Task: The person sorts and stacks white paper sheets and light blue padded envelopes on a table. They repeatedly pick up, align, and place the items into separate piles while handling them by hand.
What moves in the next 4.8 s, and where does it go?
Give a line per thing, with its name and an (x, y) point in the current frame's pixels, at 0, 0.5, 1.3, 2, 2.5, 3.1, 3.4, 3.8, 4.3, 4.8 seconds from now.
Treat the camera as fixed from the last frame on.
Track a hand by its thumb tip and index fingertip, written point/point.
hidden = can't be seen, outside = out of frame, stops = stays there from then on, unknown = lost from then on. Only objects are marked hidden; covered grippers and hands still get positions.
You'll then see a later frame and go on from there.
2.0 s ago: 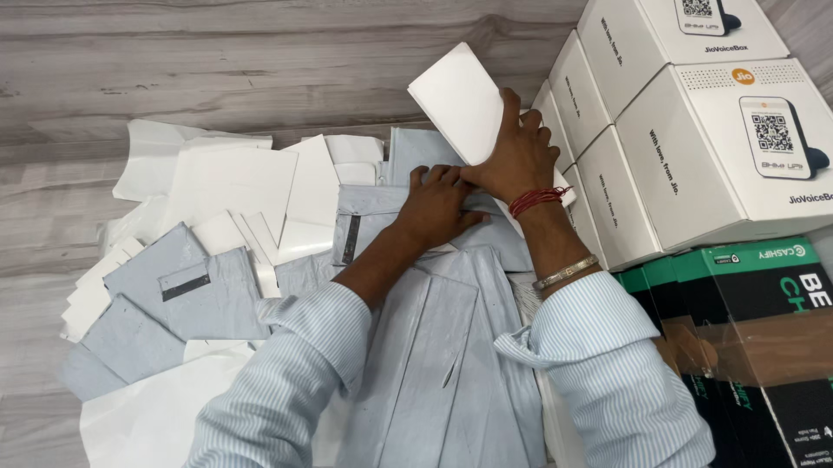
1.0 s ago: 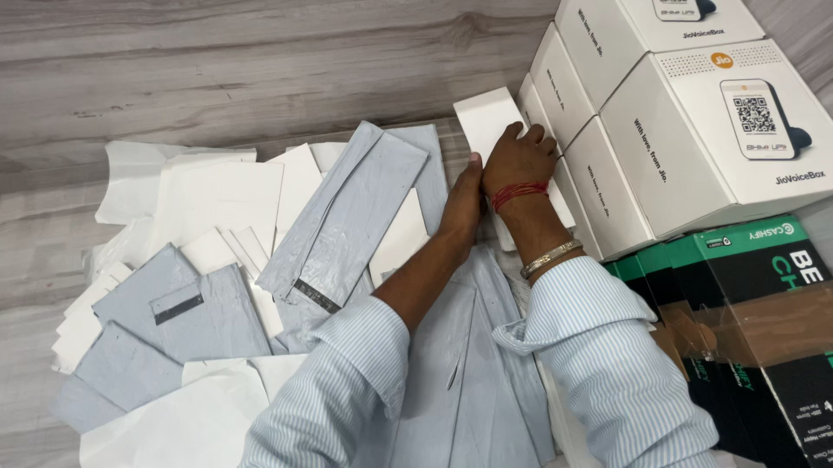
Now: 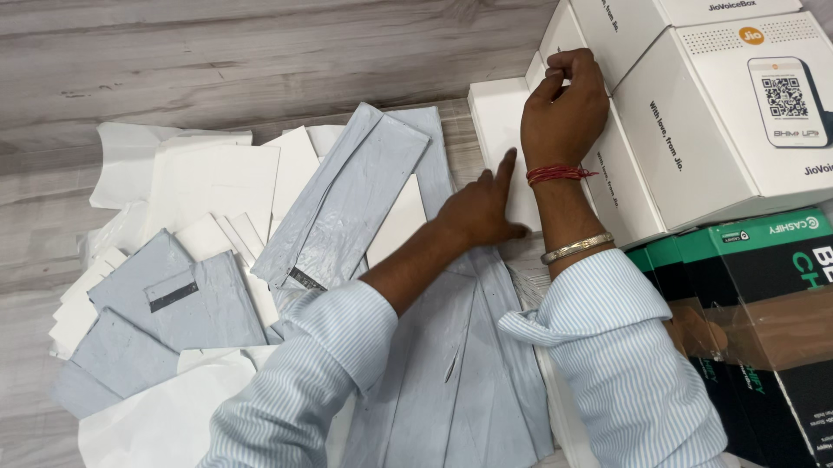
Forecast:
stack of white paper sheets: (517, 156) (487, 168) stops
bundle of white paper sheets: (294, 172) (294, 172) (226, 189) (341, 130) (349, 172) (360, 217) (368, 222) (336, 236) (380, 187) (409, 182)
light blue envelope with black strip: (342, 202) (342, 202) (313, 219) (258, 297) stops
bunch of light blue envelopes: (163, 306) (163, 306) (163, 306) (163, 306) (163, 306) (152, 290) (132, 298) stops
left hand: (525, 228)/(508, 146) (354, 179)/(320, 157) (301, 173)/(232, 142) (406, 109)/(400, 54) (266, 212)/(194, 196) (293, 183)/(251, 177) (286, 114)/(252, 113) (399, 63)/(358, 26) (405, 114)/(399, 89) (312, 202)/(245, 143)
right hand: (558, 73)/(555, 65) (440, 134)/(441, 128) (398, 174)/(400, 150) (413, 128)/(413, 114) (426, 112)/(419, 133) (406, 157)/(411, 153) (407, 162)/(414, 163) (396, 159)/(398, 129) (445, 130)/(446, 128) (457, 120)/(458, 122)

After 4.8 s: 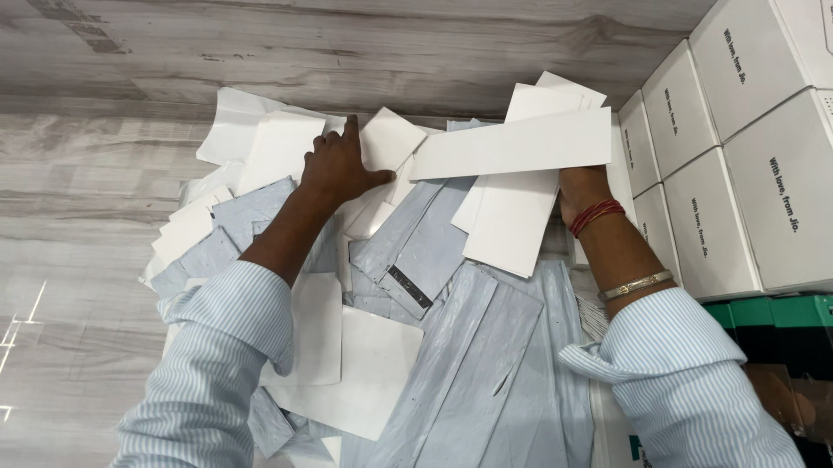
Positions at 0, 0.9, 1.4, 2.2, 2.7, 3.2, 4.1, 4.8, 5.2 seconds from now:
bundle of white paper sheets: (523, 175) (519, 210) (521, 205) (498, 169) (506, 207) (497, 209) stops
left hand: (397, 183)/(347, 117) (495, 31)/outside (487, 115)/(451, 107) (459, 111)/(432, 119) (402, 177)/(342, 138) (415, 135)/(381, 88) (338, 142)/(279, 101) (371, 123)/(317, 57) (498, 95)/(425, 46)
right hand: (560, 128)/(556, 132) (523, 158)/(521, 151) (530, 143)/(526, 131) (504, 155)/(495, 140) (522, 157)/(527, 142) (511, 165)/(528, 144) (510, 167)/(518, 152) (510, 166)/(515, 149) (519, 151)/(515, 133)

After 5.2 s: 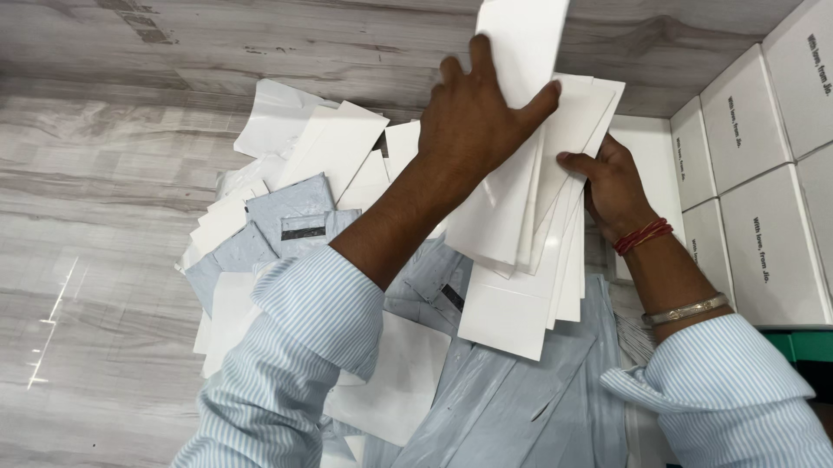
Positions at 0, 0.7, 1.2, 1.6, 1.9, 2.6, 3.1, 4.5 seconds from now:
bundle of white paper sheets: (536, 221) (516, 215) (499, 195) (494, 198) (470, 200) (494, 173) (502, 179) (646, 192)
left hand: (547, 101)/(473, 47) (521, 176)/(484, 165) (498, 192)/(515, 158) (507, 201)/(495, 171) (343, 177)/(336, 160) (439, 160)/(406, 139) (447, 160)/(412, 133) (600, 161)/(608, 190)
right hand: (562, 158)/(558, 140) (539, 163)/(542, 142) (632, 122)/(638, 119) (597, 149)/(587, 146) (596, 150)/(582, 148) (602, 143)/(600, 125) (626, 110)/(603, 137) (593, 182)/(698, 163)

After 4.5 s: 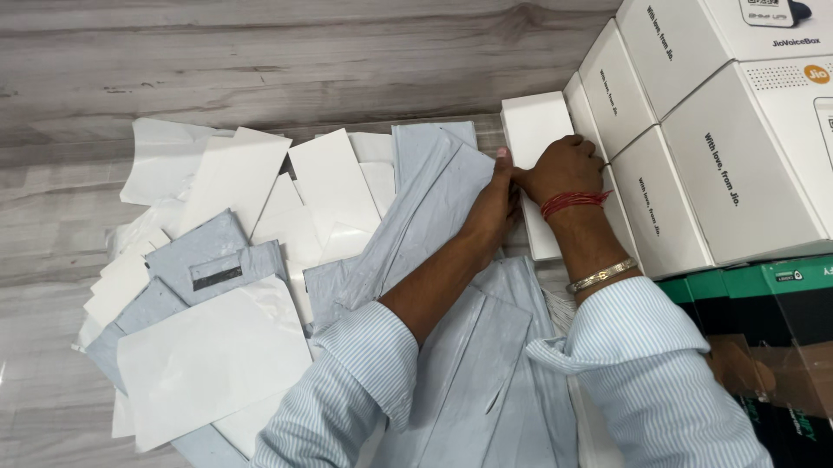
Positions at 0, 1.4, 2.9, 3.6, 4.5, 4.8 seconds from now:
thin bundle of white paper sheets: (238, 179) (238, 179) (238, 179) (238, 179) (282, 154) (388, 81)
light blue envelope with black strip: (423, 214) (423, 214) (441, 203) (439, 201) (442, 205) (436, 199)
left hand: (499, 152)/(517, 176) (563, 263)/(530, 180) (414, 222)/(394, 194) (377, 211)/(320, 179) (312, 178)/(251, 124) (418, 126)/(368, 23)
right hand: (502, 171)/(587, 138) (537, 123)/(533, 121) (458, 189)/(490, 173) (452, 192)/(484, 163) (452, 190)/(481, 162) (432, 180)/(462, 118)

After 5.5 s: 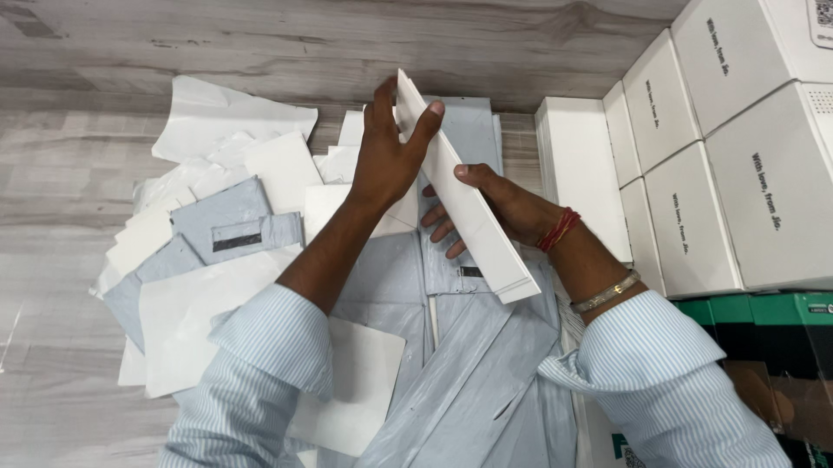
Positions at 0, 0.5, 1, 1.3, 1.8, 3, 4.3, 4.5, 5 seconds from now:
thin bundle of white paper sheets: (462, 195) (498, 153) (580, 133) (588, 170) stops
long white paper sheets: hidden hidden hidden hidden hidden hidden (336, 118) (327, 105) (451, 187)
light blue envelope with black strip: (463, 195) (463, 195) (463, 195) (463, 195) (448, 185) (485, 188) (462, 182) (439, 153) (439, 153)
left hand: (435, 114)/(391, 83) (517, 270)/(506, 171) (502, 244)/(502, 194) (494, 230)/(497, 199) (473, 206)/(460, 163) (483, 221)/(493, 184) (326, 126)/(310, 121) (306, 124)/(303, 109) (382, 163)/(370, 149)
right hand: (460, 174)/(432, 196) (500, 124)/(496, 140) (542, 166)/(626, 133) (553, 168)/(596, 149) (557, 243)/(594, 217) (488, 170)/(522, 163) (494, 173)/(516, 169) (472, 141)/(489, 136) (442, 185)/(456, 168)

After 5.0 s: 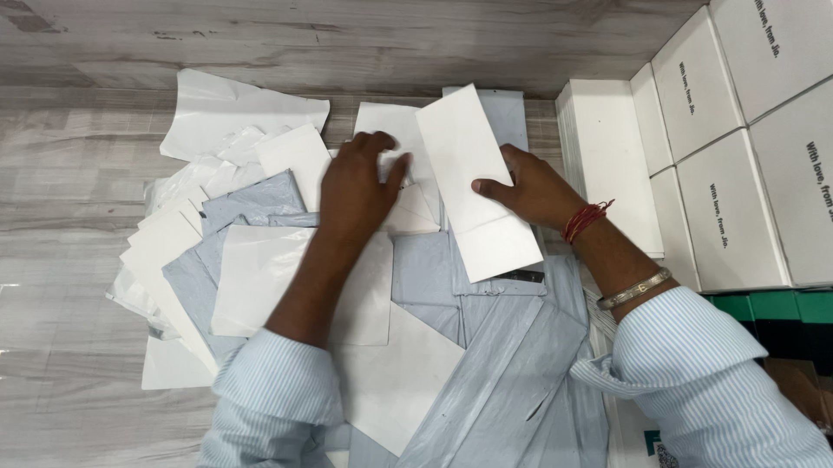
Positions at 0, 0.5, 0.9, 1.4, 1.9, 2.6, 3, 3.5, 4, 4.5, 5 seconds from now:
long white paper sheets: (476, 182) (480, 186) (484, 192) (483, 190) (478, 170) (471, 179) (439, 212) (431, 214) (440, 215) (456, 233) (463, 241)
long white paper sheets: (176, 273) (176, 273) (176, 273) (236, 286) (215, 266) (414, 239) (428, 243) (417, 244) (425, 243) hidden hidden
long white paper sheets: hidden hidden hidden hidden hidden (306, 227) (306, 227) (304, 213) (233, 103) (430, 212) (447, 221)
bunch of light blue envelopes: (241, 221) (284, 229) (313, 241) stops
wide glossy white sheet: (302, 283) (377, 272) (414, 353) stops
left hand: (406, 157)/(392, 142) (359, 183)/(305, 161) (265, 199)/(186, 180) (247, 201)/(170, 169) (264, 63)/(224, 20) (371, 143)/(349, 113) (325, 203)/(265, 181) (341, 186)/(283, 181) (235, 71)/(187, 51) (414, 185)/(376, 178) (370, 141)/(326, 125)
right hand: (469, 181)/(481, 161) (473, 185)/(488, 172) (478, 182)/(496, 172) (475, 183)/(493, 171) (482, 155)/(481, 151) (481, 160)/(473, 160) (457, 211)/(470, 181) (434, 232)/(466, 184) (452, 198)/(473, 193) (462, 168)/(471, 190) (446, 210)/(485, 192)

